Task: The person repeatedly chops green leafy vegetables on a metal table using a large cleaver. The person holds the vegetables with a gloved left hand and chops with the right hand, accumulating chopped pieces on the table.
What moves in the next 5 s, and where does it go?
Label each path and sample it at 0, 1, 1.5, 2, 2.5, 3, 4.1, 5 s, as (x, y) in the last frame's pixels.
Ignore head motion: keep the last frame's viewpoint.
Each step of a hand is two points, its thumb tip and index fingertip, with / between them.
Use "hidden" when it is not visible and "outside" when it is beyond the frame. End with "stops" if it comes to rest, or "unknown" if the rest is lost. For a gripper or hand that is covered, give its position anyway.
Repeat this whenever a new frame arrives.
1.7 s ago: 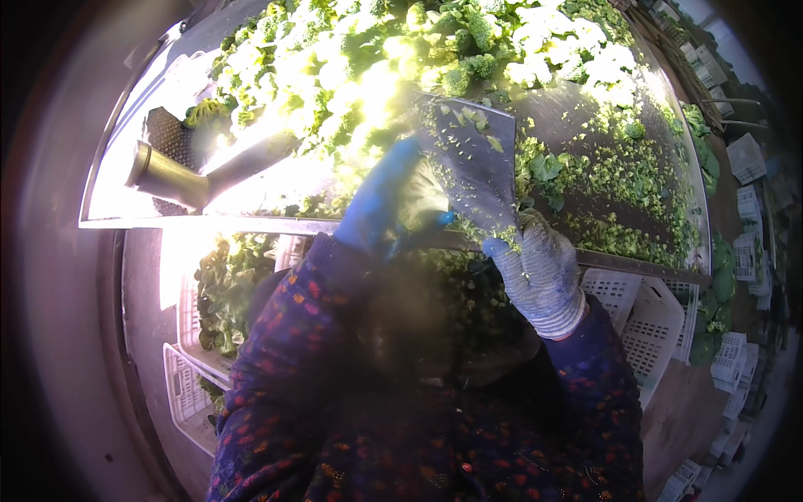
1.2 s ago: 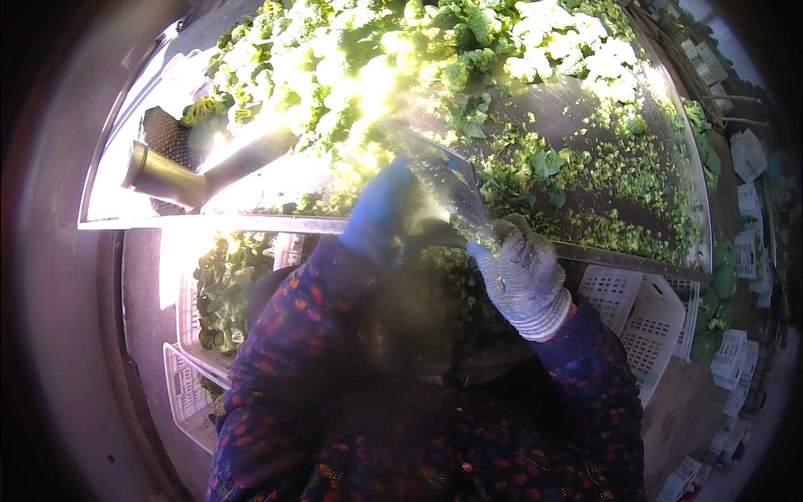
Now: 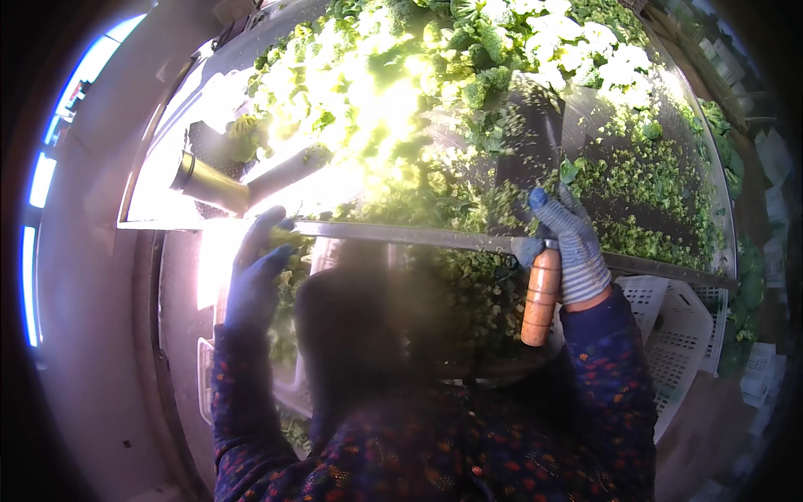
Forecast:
cleaver with wooden handle: (532, 176) (506, 163) (453, 189) (470, 175) (470, 174) (472, 184) (467, 208) (532, 161)
broccoli piece: hidden (460, 174) (402, 182) (429, 209) (425, 207) (427, 213) (429, 225) hidden
left hand: (288, 249)/(285, 217) (437, 166)/(443, 145) (389, 148)/(400, 125) (439, 187)/(432, 168) (448, 222)/(436, 156) (427, 173)/(442, 159) (441, 203)/(443, 159) (253, 224)/(259, 212)
right hand: (533, 194)/(528, 190) (490, 219)/(494, 201) (467, 252)/(469, 228) (482, 237)/(482, 206) (484, 239)/(481, 206) (486, 248)/(482, 213) (474, 256)/(467, 228) (526, 218)/(526, 191)

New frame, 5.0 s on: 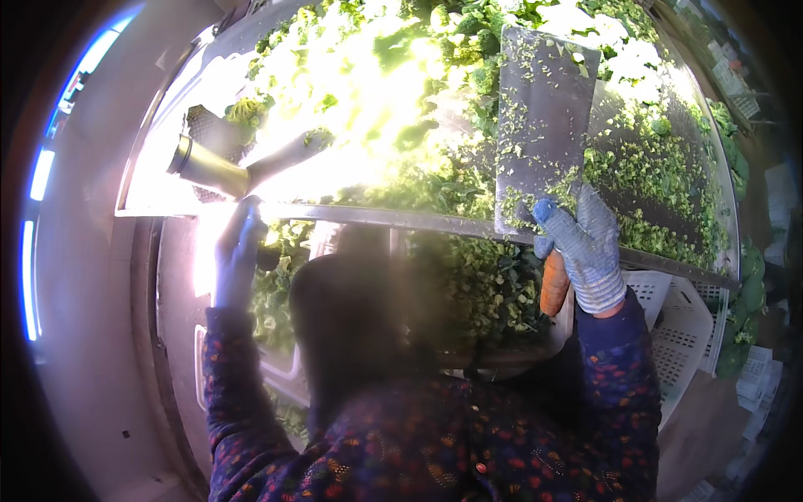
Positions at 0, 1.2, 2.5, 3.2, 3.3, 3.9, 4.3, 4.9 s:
cleaver with wooden handle: (543, 148) (516, 157) (501, 162) (482, 167) (477, 170) (475, 189) (525, 161) (501, 163)
broccoli piece: hidden (460, 138) (437, 155) (436, 177) (436, 180) (435, 201) (429, 179) (449, 194)
left hand: (251, 208)/(257, 196) (468, 166)/(402, 76) (420, 135)/(431, 120) (456, 154)/(462, 141) (456, 155)/(456, 140) (415, 146)/(426, 121) (426, 148)/(447, 123) (463, 203)/(452, 139)
right hand: (537, 206)/(537, 179) (508, 218)/(506, 199) (505, 220)/(504, 202) (486, 231)/(488, 206) (481, 232)/(484, 207) (484, 236)/(476, 208) (519, 230)/(521, 204) (502, 240)/(509, 208)

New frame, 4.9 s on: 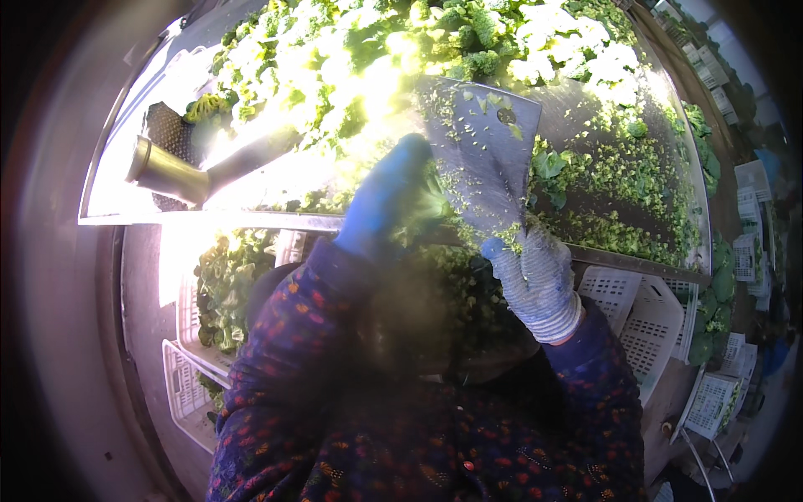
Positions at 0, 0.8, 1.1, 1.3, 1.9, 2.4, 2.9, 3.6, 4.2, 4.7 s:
cleaver with wooden handle: (487, 169) (463, 167) (477, 160) (497, 149) (526, 146) (513, 149) (487, 158) (434, 176) (458, 183) (446, 197)
broccoli piece: (429, 201) (440, 209) (448, 224) (449, 216) hidden hidden hidden hidden hidden hidden
broccoli piece: hidden hidden hidden hidden hidden hidden (454, 156) (393, 178) (410, 191) hidden
left hand: (444, 210)/(433, 141) (466, 224)/(459, 177) (454, 219)/(464, 164) (437, 202)/(448, 154) (233, 263)/(210, 228) (343, 129)/(339, 113) (425, 177)/(434, 128) (391, 143)/(384, 100) (429, 170)/(422, 126) (421, 162)/(405, 127)
right hand: (486, 250)/(494, 217) (476, 240)/(485, 205) (485, 228)/(480, 192) (495, 214)/(498, 183) (523, 206)/(517, 179) (510, 205)/(504, 187) (481, 212)/(489, 175) (451, 241)/(455, 225) (462, 236)/(458, 209) (453, 247)/(452, 215)

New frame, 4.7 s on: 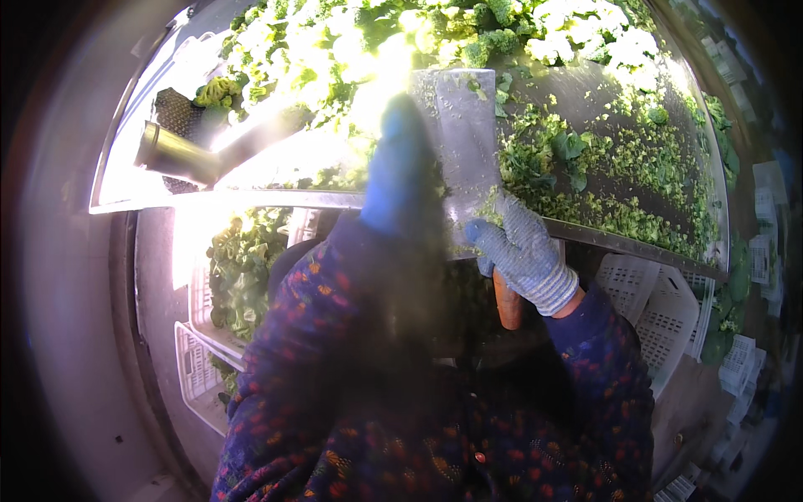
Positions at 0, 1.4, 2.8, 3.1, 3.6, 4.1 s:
cleaver with wooden handle: (462, 173) (494, 151) (534, 103) (571, 104) (561, 104) (516, 122)
broccoli piece: hidden (430, 175) (392, 169) hidden hidden hidden
left hand: (436, 136)/(419, 101) (431, 140)/(446, 119) (358, 116)/(393, 122) (193, 231)/(206, 224) (403, 92)/(408, 67) (409, 113)/(409, 90)
right hand: (469, 226)/(469, 192) (497, 228)/(507, 196) (510, 190)/(526, 177) (547, 177)/(554, 145) (546, 171)/(552, 156) (514, 189)/(513, 170)

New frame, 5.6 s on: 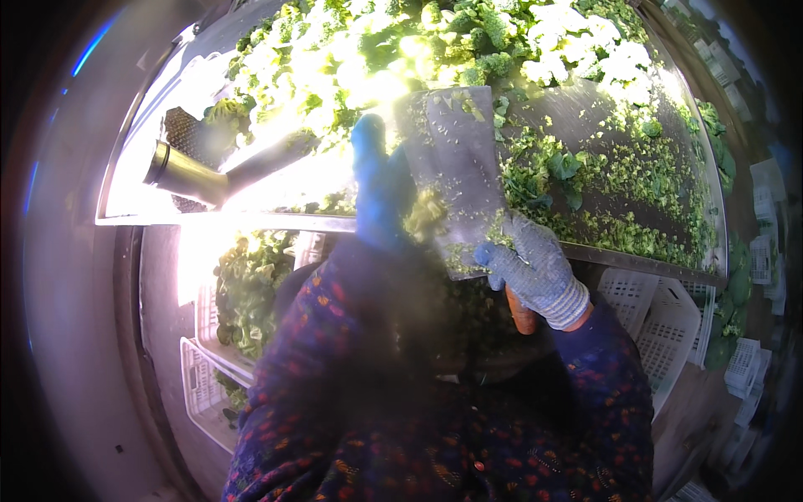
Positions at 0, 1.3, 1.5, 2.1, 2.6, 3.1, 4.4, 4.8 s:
cleaver with wooden handle: (458, 188) (467, 177) (446, 180) (444, 184) (527, 158) (518, 156) (550, 154) (550, 160)
broccoli piece: (425, 210) (441, 198) (442, 196) (436, 182) hidden hidden hidden hidden
left hand: (420, 168)/(401, 121) (419, 145)/(447, 127) (448, 165)/(453, 120) (438, 176)/(438, 128) (258, 202)/(243, 169) (326, 137)/(324, 105) (408, 143)/(449, 163) (411, 136)/(454, 151)
right hand: (486, 251)/(480, 220) (487, 253)/(498, 239) (487, 253)/(497, 234) (513, 237)/(519, 231) (535, 212)/(549, 203) (528, 217)/(539, 203) (539, 220)/(542, 193) (543, 212)/(542, 189)

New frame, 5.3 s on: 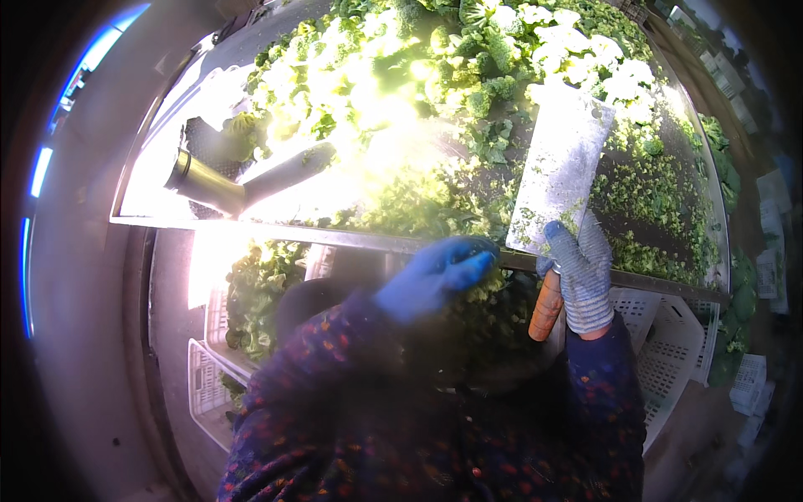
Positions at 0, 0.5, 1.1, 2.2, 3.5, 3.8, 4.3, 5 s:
cleaver with wooden handle: (560, 178) (553, 182) (511, 177) (476, 214) (517, 204) (526, 199) (541, 186) (536, 185)
broccoli piece: hidden hidden (460, 177) hidden (393, 205) (385, 218) hidden hidden
left hand: (487, 265)/(493, 234) (405, 127)/(377, 110) (450, 196)/(454, 152) (447, 178)/(429, 133) (394, 140)/(430, 129) (384, 131)/(443, 125) (248, 257)/(234, 234) (401, 111)/(403, 107)
right hand: (549, 225)/(550, 202) (546, 227)/(547, 207) (516, 241)/(523, 222) (475, 269)/(483, 256) (513, 268)/(509, 245) (520, 260)/(514, 236) (536, 243)/(533, 217) (530, 243)/(531, 217)

